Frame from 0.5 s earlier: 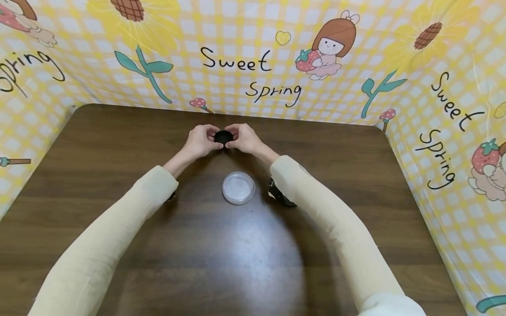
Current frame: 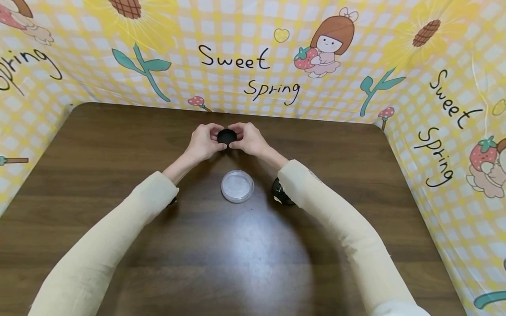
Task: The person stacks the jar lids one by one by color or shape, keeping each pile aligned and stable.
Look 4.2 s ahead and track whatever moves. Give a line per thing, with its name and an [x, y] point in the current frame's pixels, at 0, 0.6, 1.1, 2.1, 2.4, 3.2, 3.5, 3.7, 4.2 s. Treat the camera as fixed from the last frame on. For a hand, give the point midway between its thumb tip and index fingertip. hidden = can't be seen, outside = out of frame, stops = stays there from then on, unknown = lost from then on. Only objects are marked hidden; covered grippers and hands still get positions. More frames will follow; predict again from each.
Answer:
small black jar lid: [227, 137] [234, 145] [245, 153] [273, 172] [280, 178] [289, 187] stops
left hand: [216, 138] [224, 147] [234, 154] [262, 172] [269, 177] [278, 185] stops
right hand: [221, 136] [229, 144] [240, 152] [268, 171] [275, 177] [283, 186] stops

